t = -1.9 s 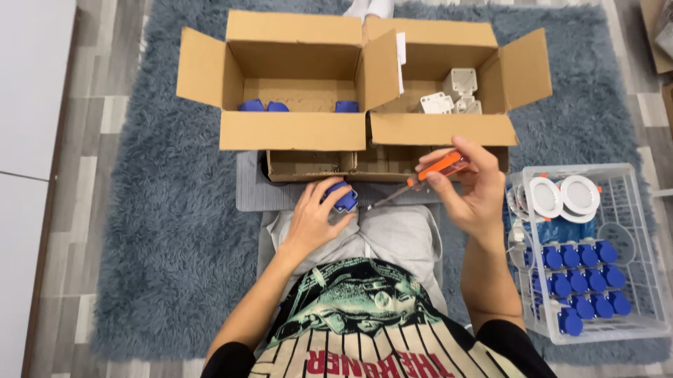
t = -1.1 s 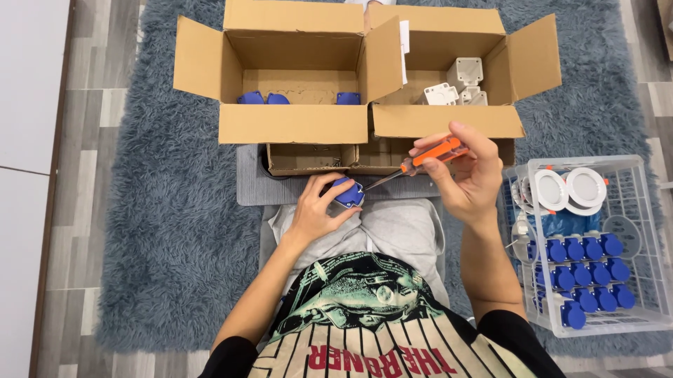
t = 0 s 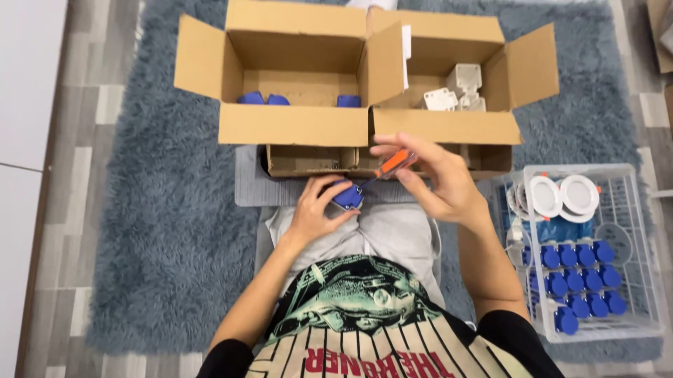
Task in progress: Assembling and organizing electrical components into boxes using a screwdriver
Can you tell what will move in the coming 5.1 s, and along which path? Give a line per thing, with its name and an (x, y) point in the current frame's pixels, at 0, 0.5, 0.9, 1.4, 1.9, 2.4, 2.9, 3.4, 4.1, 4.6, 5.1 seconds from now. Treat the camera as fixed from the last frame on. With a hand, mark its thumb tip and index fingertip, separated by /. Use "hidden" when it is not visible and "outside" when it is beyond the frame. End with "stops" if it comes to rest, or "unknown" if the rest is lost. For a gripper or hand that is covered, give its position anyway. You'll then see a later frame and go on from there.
right hand: (395, 174)/(396, 134) (365, 165)/(382, 122) (389, 176)/(379, 141) (387, 176)/(370, 138) (363, 169)/(372, 131) (379, 172)/(379, 147) (394, 180)/(372, 159) (383, 175)/(367, 142) (387, 175)/(371, 137) (364, 164)/(371, 137) (368, 165)/(377, 131)

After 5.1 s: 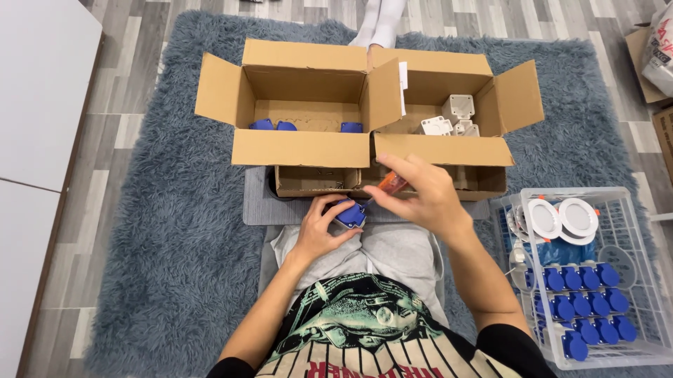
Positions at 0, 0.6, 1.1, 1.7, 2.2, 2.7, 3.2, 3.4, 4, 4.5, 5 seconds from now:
orange-handled screwdriver: (384, 189) (378, 195) (380, 202) (405, 247) (385, 266) (372, 261) stops
blue and white socket assembly: (351, 214) (351, 215) (351, 214) (349, 214) (350, 214) (352, 224) (377, 241) (372, 240) stops
left hand: (360, 227)/(354, 202) (360, 229)/(354, 202) (360, 228)/(353, 201) (358, 226)/(352, 201) (358, 228)/(352, 200) (364, 240)/(350, 208) (375, 268)/(371, 222) (364, 249)/(368, 221) (369, 264)/(367, 223) (362, 252)/(362, 219) (367, 262)/(365, 224)
right hand: (370, 186)/(378, 154) (375, 190)/(377, 164) (379, 202)/(374, 175) (395, 231)/(400, 209) (341, 277)/(326, 265) (378, 247)/(369, 240) (380, 246)/(383, 216) (373, 261)/(385, 213) (378, 248)/(381, 214) (371, 267)/(377, 222) (378, 257)/(381, 219)

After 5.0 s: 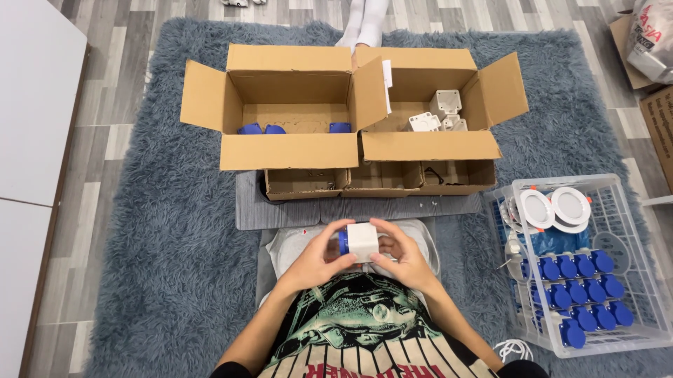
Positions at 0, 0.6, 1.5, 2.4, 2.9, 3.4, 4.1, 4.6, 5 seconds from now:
blue and white socket assembly: (359, 242) (358, 243) (358, 247) (356, 250) (355, 245) (356, 243) (361, 245) (364, 251) (369, 256)
right hand: (370, 257)/(371, 219) (375, 247)/(368, 220) (372, 250)/(366, 223) (366, 256)/(362, 226) (359, 278)/(364, 228) (367, 263)/(370, 223) (367, 260)/(370, 222) (356, 279)/(361, 229) (361, 275)/(369, 242)

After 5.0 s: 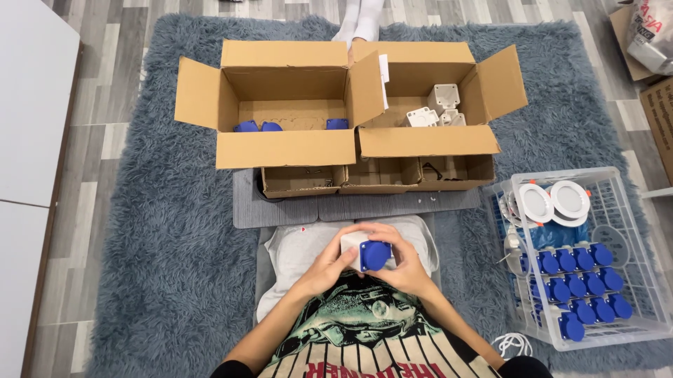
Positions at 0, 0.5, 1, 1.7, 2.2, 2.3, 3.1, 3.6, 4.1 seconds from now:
blue and white socket assembly: (367, 253) (439, 245) (583, 295) (575, 313) (596, 321) stops
blue socket cover: (271, 127) (271, 127) (271, 127) (271, 127) (271, 127) (273, 129) (287, 148) (300, 167) (343, 263)
left hand: (353, 247)/(363, 223) (373, 271)/(377, 233) (368, 274)/(369, 254) (368, 277)/(368, 257) (340, 184)/(339, 154) (327, 133)/(321, 108) (303, 134)/(293, 124) (303, 144)/(317, 165) (352, 248)/(360, 254)
right hand: (360, 271)/(368, 239) (433, 261)/(437, 231) (578, 304)/(584, 282) (556, 298)/(566, 307) (545, 250)/(556, 245) (526, 237)/(533, 229) (382, 250)/(380, 241) (381, 250)/(377, 242) (438, 181)/(430, 173)

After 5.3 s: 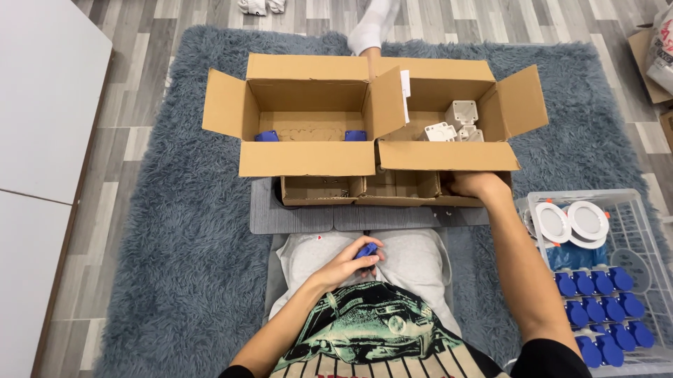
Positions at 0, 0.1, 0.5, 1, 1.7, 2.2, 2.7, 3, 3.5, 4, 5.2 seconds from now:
blue socket cover: (366, 252) (365, 250) (366, 250) (361, 227) (359, 217) (365, 214) (365, 214) (365, 214) (365, 214) (366, 219) (367, 220)
black rubber gasket: hidden hidden (461, 180) (416, 224) (390, 238) (382, 239) (377, 238) (377, 240) (375, 234) (366, 220) (366, 218)
left hand: (376, 258)/(382, 245) (375, 258)/(381, 243) (369, 271)/(375, 231) (372, 238)/(363, 222) (363, 228)/(367, 225) (374, 251)/(379, 250) (369, 243)/(375, 245) (368, 242)/(371, 244) (364, 239)/(366, 242) (357, 222)/(358, 223) (360, 224)/(362, 223)
right hand: (450, 185)/(461, 181) (452, 184)/(461, 174) (474, 187)/(474, 179) (438, 222)/(448, 218) (399, 232)/(400, 225) (388, 233)/(390, 224) (380, 251)/(379, 242) (386, 246)/(383, 243) (388, 239)/(386, 238) (378, 221)/(376, 219) (376, 221)/(374, 219)

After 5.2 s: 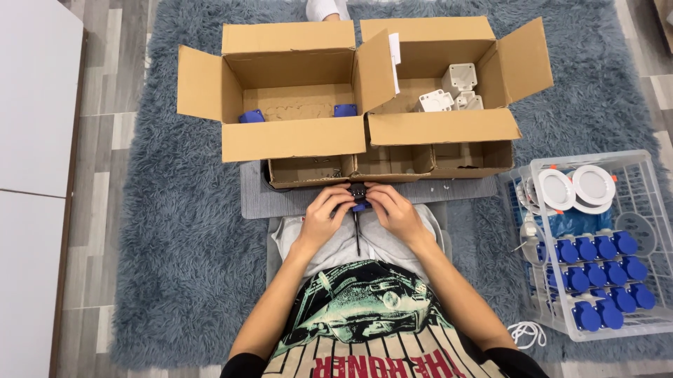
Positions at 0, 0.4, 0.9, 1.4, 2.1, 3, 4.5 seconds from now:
blue socket cover: (359, 196) (360, 196) (358, 195) (354, 194) (353, 196) (346, 207) (350, 230)
black rubber gasket: (359, 193) (360, 195) (359, 195) (354, 195) (354, 196) (348, 206) hidden
white socket housing: (435, 102) (435, 102) (435, 102) (435, 102) (435, 102) (425, 102) (364, 226)
left hand: (353, 201)/(355, 199) (352, 202)/(352, 203) (351, 205)/(351, 206) (362, 212)/(340, 181) (360, 214)/(340, 186) (357, 222)/(338, 189) (353, 246)/(348, 215)
right hand: (369, 196)/(366, 194) (370, 198)/(368, 198) (373, 201)/(368, 201) (369, 202)/(365, 201) (369, 205)/(366, 203) (421, 112)/(432, 93) (353, 246)/(355, 210)

